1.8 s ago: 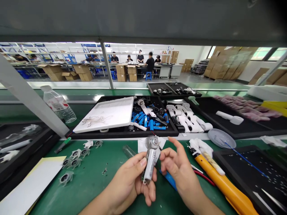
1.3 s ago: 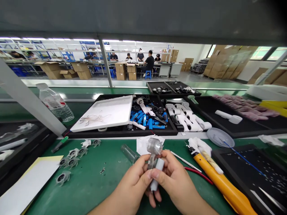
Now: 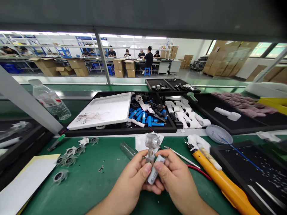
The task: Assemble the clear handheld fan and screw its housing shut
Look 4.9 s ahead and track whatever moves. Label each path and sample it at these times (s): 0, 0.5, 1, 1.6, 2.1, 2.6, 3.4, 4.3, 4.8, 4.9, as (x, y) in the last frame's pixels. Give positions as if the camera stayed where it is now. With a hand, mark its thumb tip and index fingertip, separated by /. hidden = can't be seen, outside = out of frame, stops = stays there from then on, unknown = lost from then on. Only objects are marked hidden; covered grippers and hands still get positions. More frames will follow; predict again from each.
clear handheld fan body with motor: (151, 154) (153, 155) (154, 156) (155, 162) (135, 152) (136, 156) (139, 150) (146, 151) (116, 131) (101, 124)
grey cylindrical battery: (156, 170) (153, 169) (155, 172) (142, 168) (132, 164) (135, 170) (152, 168) (146, 167) (120, 144) (106, 135)
left hand: (154, 163)/(157, 156) (157, 166)/(159, 157) (154, 169)/(161, 165) (155, 173)/(156, 160) (135, 152)/(141, 160) (136, 150)/(142, 162) (142, 150)/(148, 148) (147, 160)/(151, 147) (120, 143)/(125, 132) (107, 135)/(111, 125)
right hand: (154, 160)/(156, 159) (156, 161)/(155, 158) (155, 165)/(155, 168) (163, 157)/(163, 142) (147, 156)/(148, 144) (141, 163)/(145, 156) (147, 162)/(162, 173) (144, 155)/(147, 155) (137, 144)/(134, 144) (128, 155)/(130, 152)

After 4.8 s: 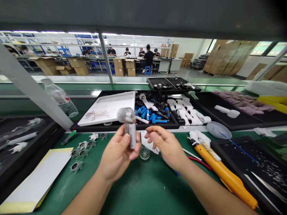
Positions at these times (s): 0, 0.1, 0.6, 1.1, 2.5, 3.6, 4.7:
clear handheld fan body with motor: (129, 124) (115, 118) (135, 129) (156, 149) (166, 158) (169, 138) (160, 174)
clear fan housing cover with grille: (141, 152) (134, 144) (156, 148) (159, 148) (168, 160) (168, 136) (161, 177)
grey cylindrical battery: (132, 135) (120, 128) (136, 138) (156, 156) (164, 164) (161, 137) hidden
left hand: (133, 134)/(136, 125) (121, 127)/(122, 119) (138, 135)/(139, 126) (156, 149)/(158, 140) (170, 177)/(167, 166) (141, 140)/(136, 127) (164, 181)/(165, 154)
right hand: (145, 136)/(141, 137) (136, 147)/(137, 144) (161, 153)/(156, 145) (160, 137)/(161, 135) (178, 131)/(169, 143) (173, 137)/(173, 143) (151, 172)/(158, 162)

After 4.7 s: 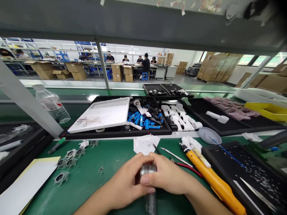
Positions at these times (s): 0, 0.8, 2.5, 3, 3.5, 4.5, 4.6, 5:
clear handheld fan body with motor: (149, 185) (131, 166) hidden (138, 158) (147, 161) (145, 161) (145, 161) (141, 153)
clear fan housing cover with grille: (151, 188) (152, 151) stops
left hand: (153, 192)/(155, 162) (128, 161)/(128, 144) unknown
right hand: (140, 182)/(149, 172) (145, 182)/(134, 160) unknown

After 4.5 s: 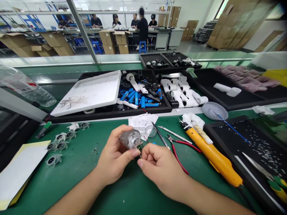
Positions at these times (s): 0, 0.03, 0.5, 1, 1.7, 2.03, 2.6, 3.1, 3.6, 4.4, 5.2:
clear handheld fan body with motor: (135, 145) (135, 144) (132, 136) (134, 139) (132, 141) (132, 143) (133, 146) (132, 147) (135, 148) stops
left hand: (139, 148)/(132, 130) (139, 148)/(132, 129) (136, 137)/(127, 122) (140, 141)/(135, 124) (137, 140)/(131, 125) (139, 146)/(131, 127) (138, 149)/(131, 128) (139, 152)/(132, 130) (141, 152)/(134, 131) (141, 153)/(134, 132) (140, 155)/(133, 134)
right hand: (141, 163)/(147, 166) (141, 163)/(147, 166) (143, 160)/(128, 150) (145, 152)/(141, 151) (147, 152)/(140, 152) (146, 155)/(138, 157) (147, 159)/(139, 162) (149, 163)/(138, 164) (150, 160)/(146, 168) (151, 158)/(143, 161) (149, 157)/(144, 162)

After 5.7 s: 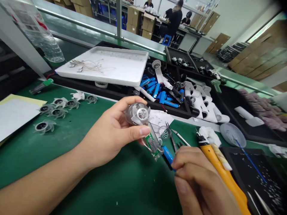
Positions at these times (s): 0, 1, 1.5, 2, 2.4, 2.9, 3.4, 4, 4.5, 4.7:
clear handheld fan body with motor: (146, 130) (152, 146) (153, 149) (155, 153) (156, 156) (156, 157) (156, 155) (153, 153) (153, 149) (152, 149)
left hand: (153, 130)/(146, 105) (169, 148)/(158, 126) (166, 142)/(159, 126) (169, 147)/(162, 132) (169, 149)/(162, 132) (165, 145)/(161, 130) (165, 144)/(160, 130) (166, 145)/(159, 129) (166, 145)/(157, 127) (165, 145)/(157, 127)
right hand: (179, 175)/(177, 185) (163, 169)/(158, 182) (162, 174)/(158, 182) (162, 177)/(157, 187) (171, 179)/(166, 194) (173, 180)/(166, 179) (176, 172)/(171, 175) (162, 176)/(158, 184) (164, 169)/(157, 177) (164, 170)/(155, 176)

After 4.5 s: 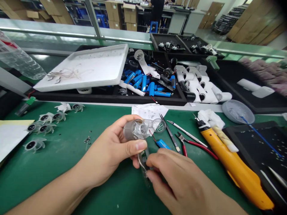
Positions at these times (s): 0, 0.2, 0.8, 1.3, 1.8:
right hand: (156, 167)/(149, 177) (158, 167)/(148, 175) (157, 167)/(150, 175) (163, 165)/(159, 177) (165, 167)/(157, 166)

